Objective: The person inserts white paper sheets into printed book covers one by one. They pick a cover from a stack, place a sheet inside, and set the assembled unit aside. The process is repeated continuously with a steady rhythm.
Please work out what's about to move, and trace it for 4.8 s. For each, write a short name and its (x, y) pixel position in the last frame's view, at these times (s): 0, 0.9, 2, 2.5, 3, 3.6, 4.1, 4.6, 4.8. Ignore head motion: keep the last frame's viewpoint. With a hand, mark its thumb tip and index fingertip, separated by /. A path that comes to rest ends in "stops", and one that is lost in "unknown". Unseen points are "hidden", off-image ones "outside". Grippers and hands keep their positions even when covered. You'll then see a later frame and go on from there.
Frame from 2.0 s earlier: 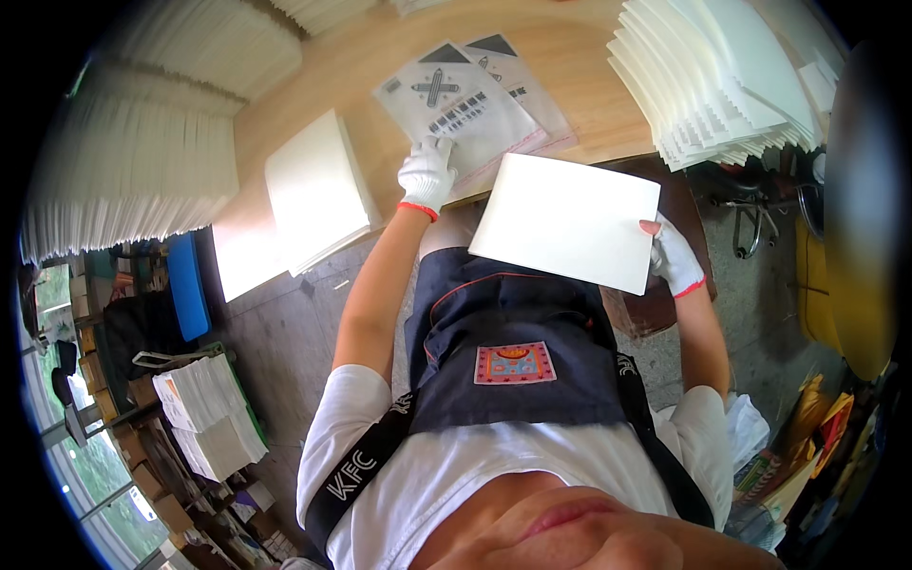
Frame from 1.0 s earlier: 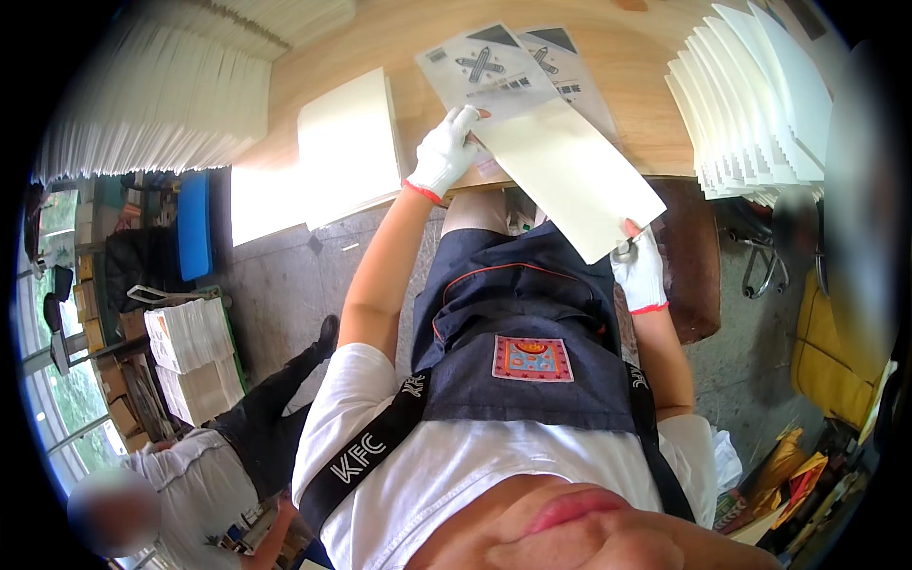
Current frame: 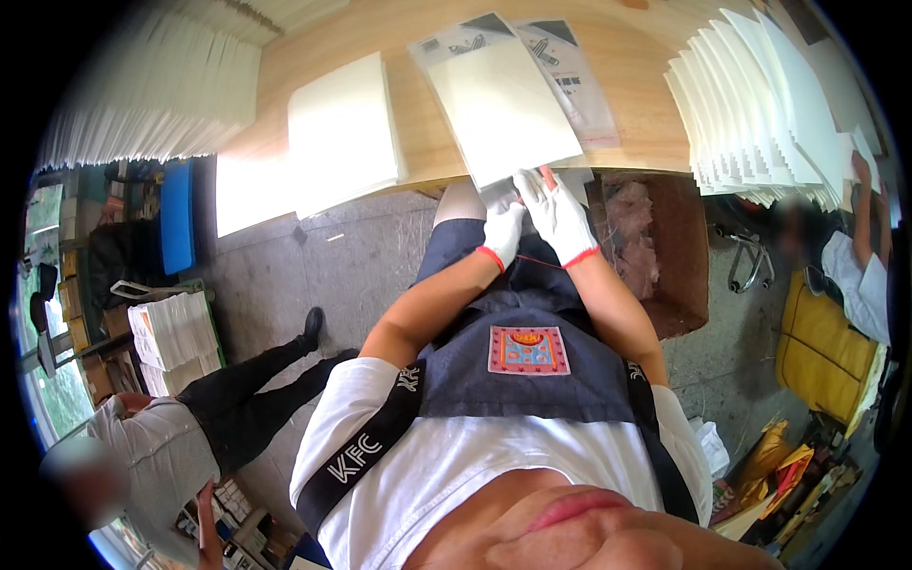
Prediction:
white paper bundle: (506, 111) (498, 122) (368, 114) (343, 131) stops
printed clear plastic sleeve: (499, 103) (498, 122) (368, 114) (343, 131) stops
white paper bundle: hidden hidden hidden hidden (813, 131) (811, 155) (805, 127) (572, 165) (566, 160)
left hand: (515, 203)/(516, 196) (442, 209)/(439, 202) (310, 180)/(310, 174) (297, 219)/(281, 205) (416, 189)/(421, 178) (478, 186)/(481, 162) (478, 140)/(488, 120) (454, 133)/(464, 121) (458, 125)/(475, 110)
right hand: (553, 180)/(535, 170) (675, 246)/(681, 249) (446, 153)/(444, 156) (590, 123)/(571, 119) (809, 156)/(797, 142) (815, 206)/(800, 207) (828, 199)/(823, 185) (624, 214)/(617, 205) (613, 217)/(607, 212)

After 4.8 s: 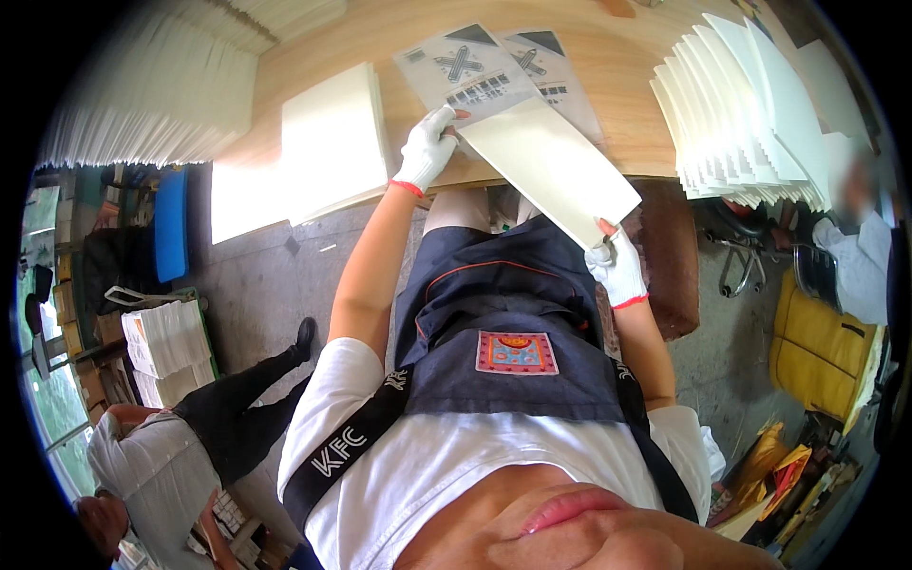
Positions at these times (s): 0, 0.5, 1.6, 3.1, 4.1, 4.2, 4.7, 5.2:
white paper bundle: (553, 167) (543, 176) (532, 179) (494, 134) (474, 121) (416, 117) (335, 142) (335, 142)
printed clear plastic sleeve: (473, 88) (469, 92) (467, 97) (492, 134) (472, 119) (415, 117) (335, 142) (335, 142)
left hand: (446, 134)/(463, 119) (437, 146)/(450, 121) (525, 160)/(519, 140) (443, 220)/(441, 216) (420, 177)/(414, 178) (357, 181)/(356, 178) (284, 224)/(267, 213) (387, 199)/(387, 189)
right hand: (601, 222)/(595, 217) (589, 226)/(588, 210) (578, 238)/(571, 233) (666, 247)/(669, 243) (541, 184)/(536, 185) (499, 175)/(493, 175) (473, 159)/(459, 163) (773, 147)/(780, 136)

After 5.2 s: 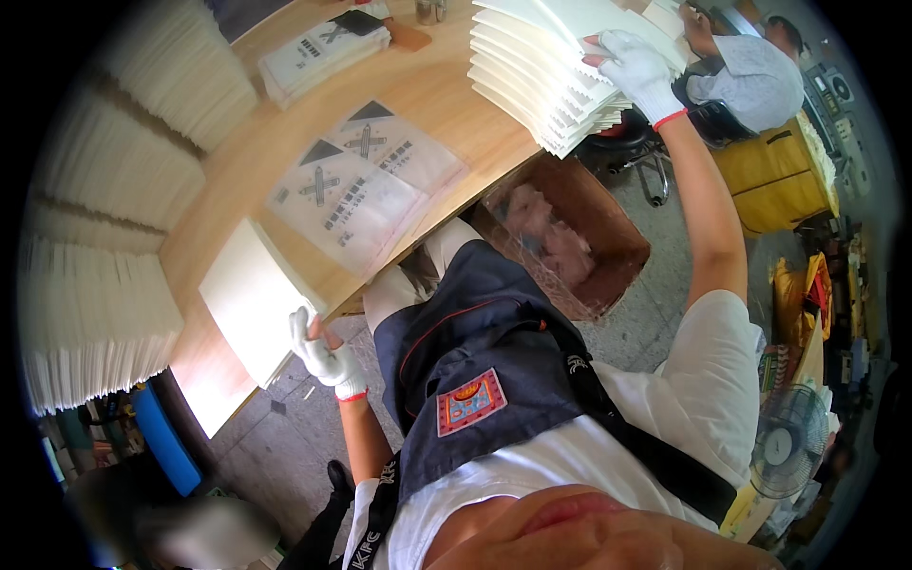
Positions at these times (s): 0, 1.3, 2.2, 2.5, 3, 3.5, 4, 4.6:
white paper bundle: (606, 21) (583, 39) (433, 216) (430, 221) (414, 228) (418, 250) (386, 213) (369, 211)
printed clear plastic sleeve: (345, 208) (338, 191) (333, 194) (329, 201) (328, 209) (352, 220) (375, 207) (369, 213)
left hand: (323, 325)/(318, 317) (348, 251)/(345, 235) (345, 253)/(350, 230) (348, 262)/(346, 239) (378, 238)/(385, 233) (409, 272)/(411, 267) (432, 280)/(436, 275) (391, 300)/(390, 299)
right hand: (592, 63)/(592, 49) (648, 74)/(640, 68) (496, 226)/(487, 216) (491, 226)/(482, 214) (480, 233)/(472, 225) (482, 271)/(475, 267) (449, 245)/(437, 246) (401, 267)/(388, 255)

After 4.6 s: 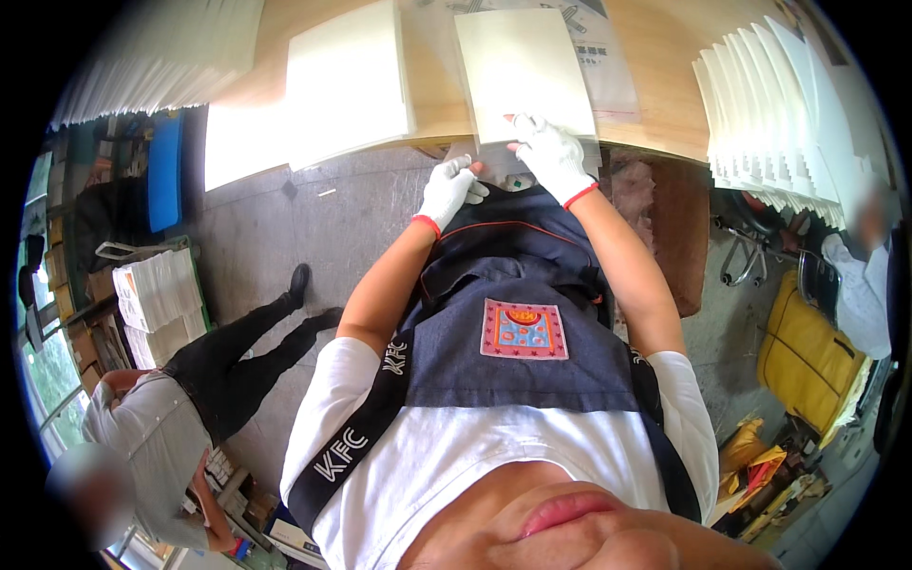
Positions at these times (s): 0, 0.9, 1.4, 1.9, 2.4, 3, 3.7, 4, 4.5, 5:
white paper bundle: (524, 76) (524, 83) (522, 88) (512, 95) (448, 70) (346, 78) stops
printed clear plastic sleeve: (524, 78) (524, 86) (522, 91) (512, 95) (448, 70) (346, 78) stops
white paper bundle: hidden hidden hidden hidden hidden hidden (834, 134) (795, 84) (578, 82) (598, 104)
left hand: (478, 167)/(476, 164) (474, 166)/(478, 170) (456, 171)/(457, 160) (454, 149)/(448, 153) (385, 129)/(383, 123) (290, 179)/(273, 166) (458, 134)/(468, 123) (486, 46)/(482, 8) (509, 59)/(502, 40) (522, 66)/(501, 46)
right hand: (513, 147)/(509, 127) (489, 174)/(496, 165) (685, 221)/(681, 208) (570, 145)/(580, 149) (530, 129)/(521, 126) (689, 142)/(667, 142) (872, 181)/(868, 170) unknown

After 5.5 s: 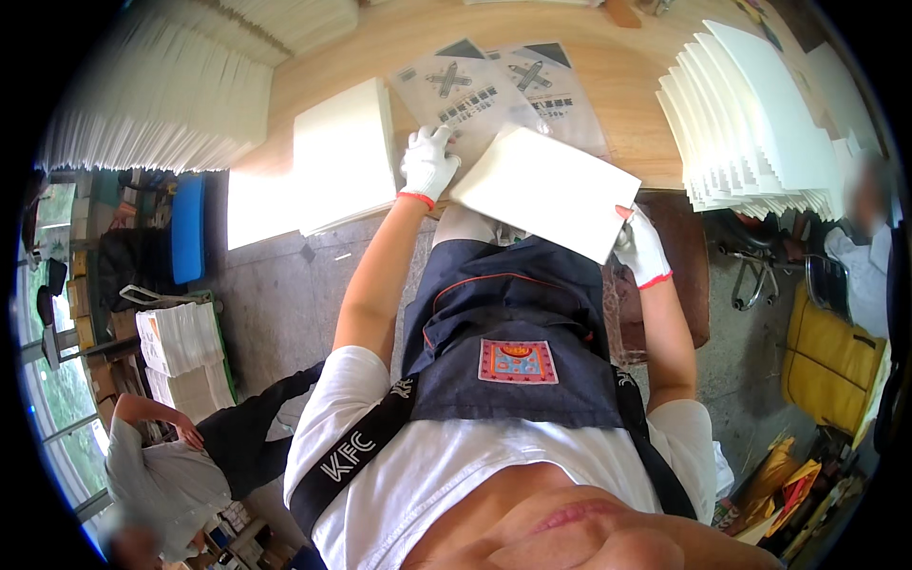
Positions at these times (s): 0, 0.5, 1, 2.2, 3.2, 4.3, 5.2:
white paper bundle: (551, 188) (550, 173) (540, 196) (487, 146) (479, 154) (339, 157) (339, 157)
printed clear plastic sleeve: (465, 105) (469, 102) (472, 123) (486, 149) (478, 154) (339, 157) (339, 157)
white paper bundle: hidden hidden hidden hidden hidden (788, 140) (799, 96)
left hand: (446, 154)/(448, 141) (449, 154)/(465, 133) (535, 197)/(532, 177) (462, 229)/(464, 233) (446, 204)/(442, 198) (416, 69)/(397, 46) (485, 102)/(475, 104)
right hand: (617, 208)/(607, 193) (606, 211)/(606, 199) (598, 245)/(592, 235) (637, 225)/(638, 227) (557, 195)/(551, 201) (810, 203)/(798, 194) (828, 189)/(823, 179)

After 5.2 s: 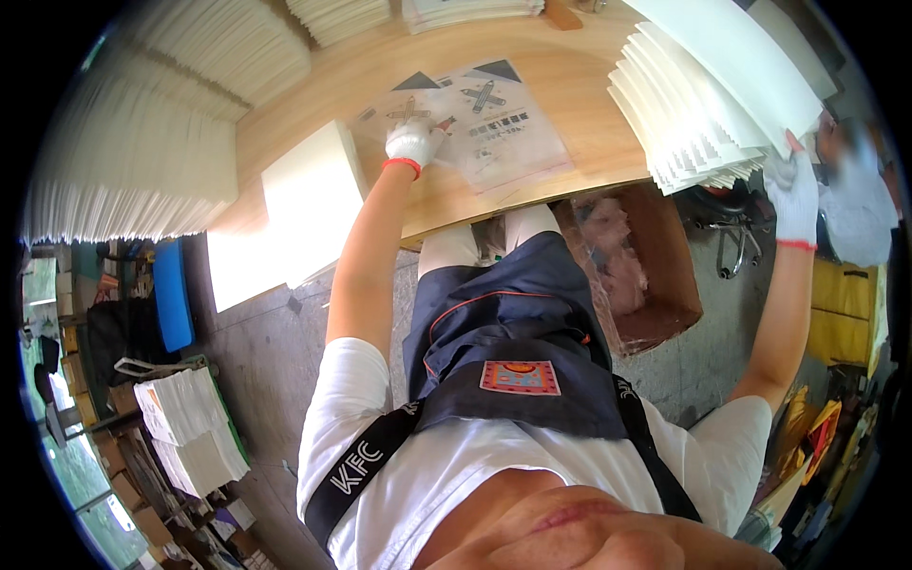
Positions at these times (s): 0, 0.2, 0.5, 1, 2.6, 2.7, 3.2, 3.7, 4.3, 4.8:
white paper bundle: (741, 60) (643, 98) (545, 212) (522, 188) (517, 216) (506, 220) (502, 211) (476, 154) (473, 160) (471, 163)
printed clear plastic sleeve: (406, 117) (416, 139) (417, 134) (408, 136) (457, 151) (451, 154) (462, 165) (477, 156) (474, 163) (472, 165)
left hand: (443, 130)/(433, 133) (441, 151)/(425, 158) (438, 189)/(432, 167) (415, 190)/(419, 174) (497, 216)/(485, 201) (496, 229)/(487, 216) (498, 247)/(493, 239) (473, 238)/(480, 239) (450, 245)/(453, 250) (452, 243)/(448, 243)
right hand: (785, 141)/(779, 133) (729, 163)/(721, 143) (626, 226)/(609, 203) (585, 229)/(576, 213) (547, 279)/(542, 271) (536, 279)/(530, 273) (539, 270)/(535, 261) (504, 218)/(500, 229) (557, 214)/(558, 218) (550, 218)/(542, 200)

